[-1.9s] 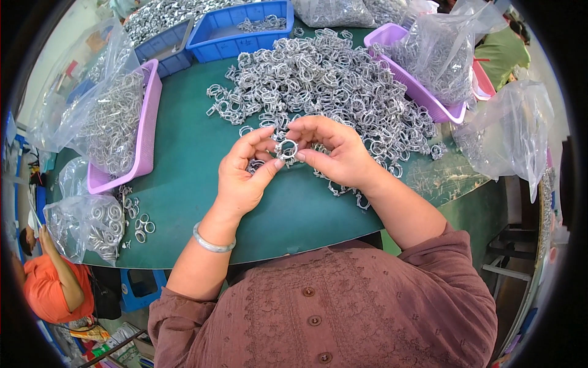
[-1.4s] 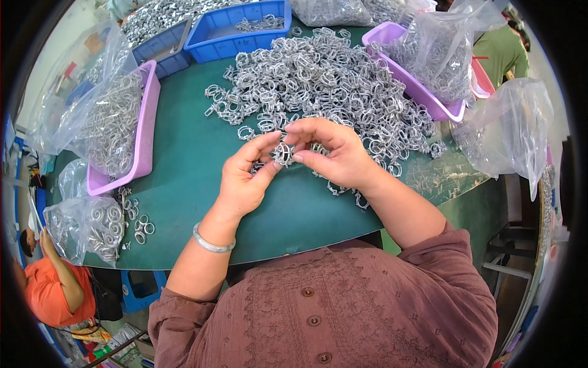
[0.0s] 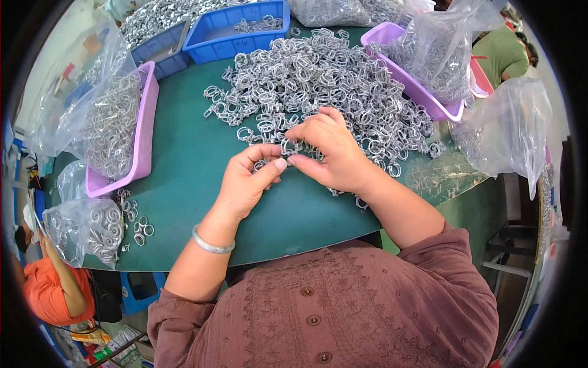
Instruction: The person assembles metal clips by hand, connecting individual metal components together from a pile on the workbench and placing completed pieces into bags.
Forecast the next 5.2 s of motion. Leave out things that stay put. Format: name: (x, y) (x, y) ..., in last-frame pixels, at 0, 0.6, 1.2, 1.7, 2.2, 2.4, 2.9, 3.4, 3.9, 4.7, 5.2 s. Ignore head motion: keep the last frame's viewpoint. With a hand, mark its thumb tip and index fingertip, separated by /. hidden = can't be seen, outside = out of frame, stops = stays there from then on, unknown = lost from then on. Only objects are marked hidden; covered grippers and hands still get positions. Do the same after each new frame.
silver metal ring clip: (288, 147) (280, 155) (287, 153) (286, 152) (282, 151) (283, 151) (281, 152) (284, 149) (284, 150) (284, 151) (273, 147)
left hand: (281, 161)/(281, 152) (268, 152)/(277, 155) (263, 147)/(278, 150) (269, 152)/(279, 149) (265, 150)/(274, 146) (266, 150)/(275, 146) (266, 152)/(272, 146) (270, 156)/(274, 142) (276, 158)/(277, 143) (280, 162)/(278, 144) (267, 157)/(271, 137)

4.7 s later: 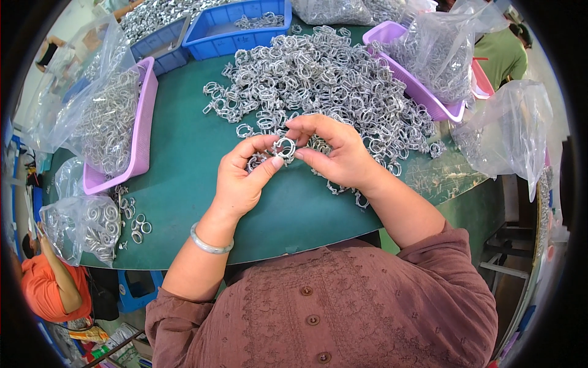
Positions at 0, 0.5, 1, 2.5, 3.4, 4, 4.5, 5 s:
silver metal ring clip: (284, 148) (273, 144) (231, 141) hidden hidden hidden hidden hidden
small bunch of silver ring clips: (256, 161) (256, 165) (239, 164) (254, 158) (250, 158) (249, 157) (253, 161) (251, 167)
left hand: (280, 159)/(278, 141) (267, 154)/(271, 134) (219, 134)/(239, 120) (277, 163)/(275, 138) (276, 157)/(275, 134) (272, 155)/(271, 136) (279, 162)/(276, 136) (275, 158)/(276, 158)
right hand: (301, 152)/(291, 125) (304, 147)/(293, 125) (303, 151)/(287, 142) (298, 157)/(288, 130) (295, 158)/(294, 141) (295, 155)/(292, 138) (298, 149)/(291, 134) (300, 150)/(295, 140)

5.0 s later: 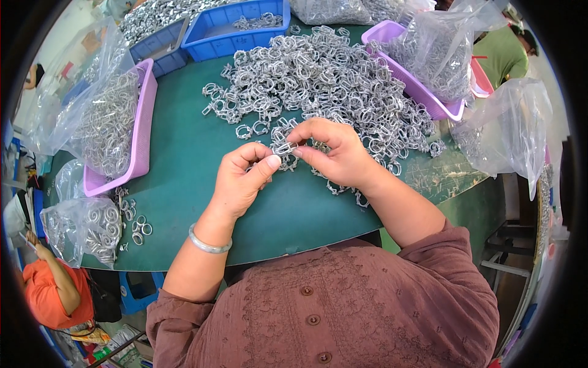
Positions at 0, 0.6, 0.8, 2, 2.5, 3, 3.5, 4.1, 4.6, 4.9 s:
small bunch of silver ring clips: (251, 167) (254, 166) (254, 166) (255, 168) (255, 174) (255, 180) hidden hidden hidden hidden
silver metal ring clip: (284, 149) (286, 147) (286, 147) (282, 152) (284, 153) (267, 147) hidden hidden hidden hidden
left hand: (275, 159)/(276, 159) (281, 164)/(273, 148) (280, 163)/(273, 147) (279, 165)/(283, 152) (277, 164)/(286, 161) (255, 142)/(273, 144) (65, 71)/(62, 65) (247, 166)/(247, 147) (282, 168)/(272, 138) (274, 165)/(272, 143)
right hand: (299, 150)/(295, 141) (301, 153)/(290, 124) (301, 154)/(290, 125) (298, 152)/(296, 145) (299, 150)/(300, 149) (299, 161)/(289, 152) (305, 150)/(297, 141) (287, 184)/(292, 166) (288, 155)/(288, 151) (292, 155)/(285, 144)

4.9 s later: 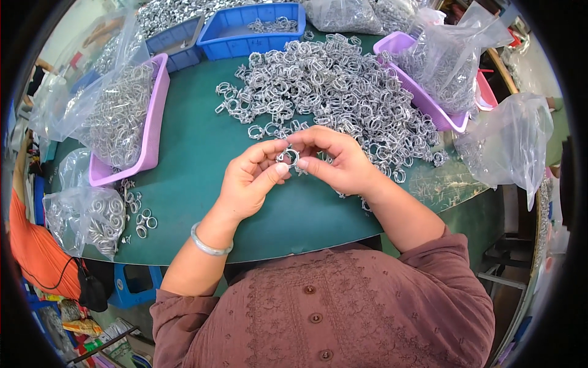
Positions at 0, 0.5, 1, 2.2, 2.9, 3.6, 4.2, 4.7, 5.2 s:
silver metal ring clip: (289, 158) (287, 161) (286, 161) (287, 160) (288, 155) (287, 156) (247, 154) (257, 174) (268, 181)
silver metal ring clip: hidden hidden hidden hidden hidden hidden hidden (295, 135) (292, 148)
left hand: (284, 167)/(283, 145) (267, 154)/(281, 149) (267, 152)/(282, 148) (285, 174)/(272, 139) (279, 170)/(277, 145) (280, 170)/(279, 146) (244, 151)/(256, 132) (261, 151)/(266, 143) (274, 157)/(283, 158)
right hand: (302, 158)/(296, 146) (300, 164)/(295, 156) (299, 163)/(296, 154) (301, 164)/(296, 151) (304, 160)/(297, 134) (304, 160)/(297, 134) (301, 159)/(291, 149) (306, 145)/(305, 138) (304, 146)/(303, 139)

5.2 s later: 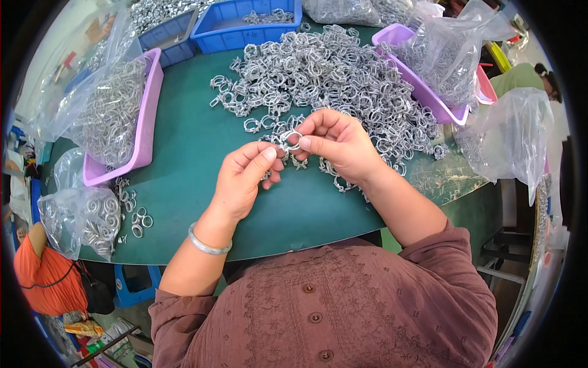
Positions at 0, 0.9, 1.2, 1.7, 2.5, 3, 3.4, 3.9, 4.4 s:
silver metal ring clip: (266, 175) (253, 165) (254, 162) (256, 168) (269, 175) (263, 174) (251, 168) (238, 162) (245, 167)
silver metal ring clip: (290, 141) (287, 150) (287, 149) (288, 155) (294, 160) (285, 159) (256, 143) (238, 154) hidden
left hand: (272, 150)/(281, 151) (278, 163)/(274, 147) (281, 164)/(277, 144) (285, 167)/(281, 147) (297, 176)/(289, 146) (292, 173)/(281, 141) (259, 149)/(259, 130) (223, 130)/(239, 133) (273, 154)/(277, 146)
right hand: (303, 139)/(302, 131) (302, 157)/(295, 135) (303, 159)/(296, 135) (298, 162)/(288, 139) (306, 154)/(293, 140) (302, 155)/(292, 138) (306, 137)/(300, 127) (297, 155)/(286, 147) (290, 163)/(285, 148)

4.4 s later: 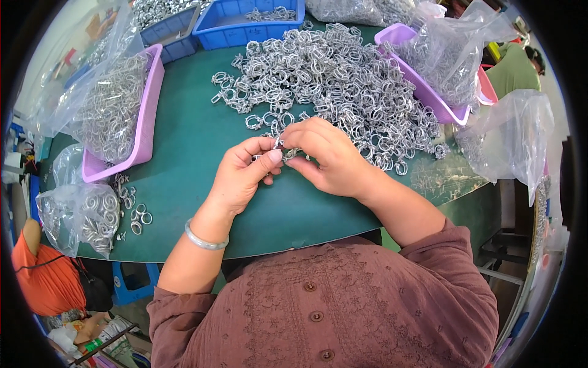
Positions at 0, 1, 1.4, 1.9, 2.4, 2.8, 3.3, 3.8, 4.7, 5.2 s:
silver metal ring clip: (247, 163) (261, 174) (254, 171) (257, 167) (255, 172) (263, 176) (263, 178) (264, 180) (263, 178) (252, 159)
silver metal ring clip: hidden hidden hidden hidden hidden (308, 141) (285, 145) stops
left hand: (275, 151)/(279, 143) (264, 150)/(277, 144) (255, 146)/(270, 144) (257, 142)/(271, 139) (259, 145)/(272, 143) (272, 152)/(280, 148) (276, 155)/(280, 154) (269, 154)/(282, 154) (270, 144)/(281, 159) (279, 157)/(275, 143)
right hand: (293, 160)/(288, 144) (297, 157)/(295, 140) (377, 124)/(388, 101) (542, 140)/(551, 135) (342, 149)/(337, 145) (316, 141)/(319, 139) (295, 143)/(289, 132) (300, 140)/(292, 137) (297, 149)/(293, 140) (299, 152)/(293, 134)

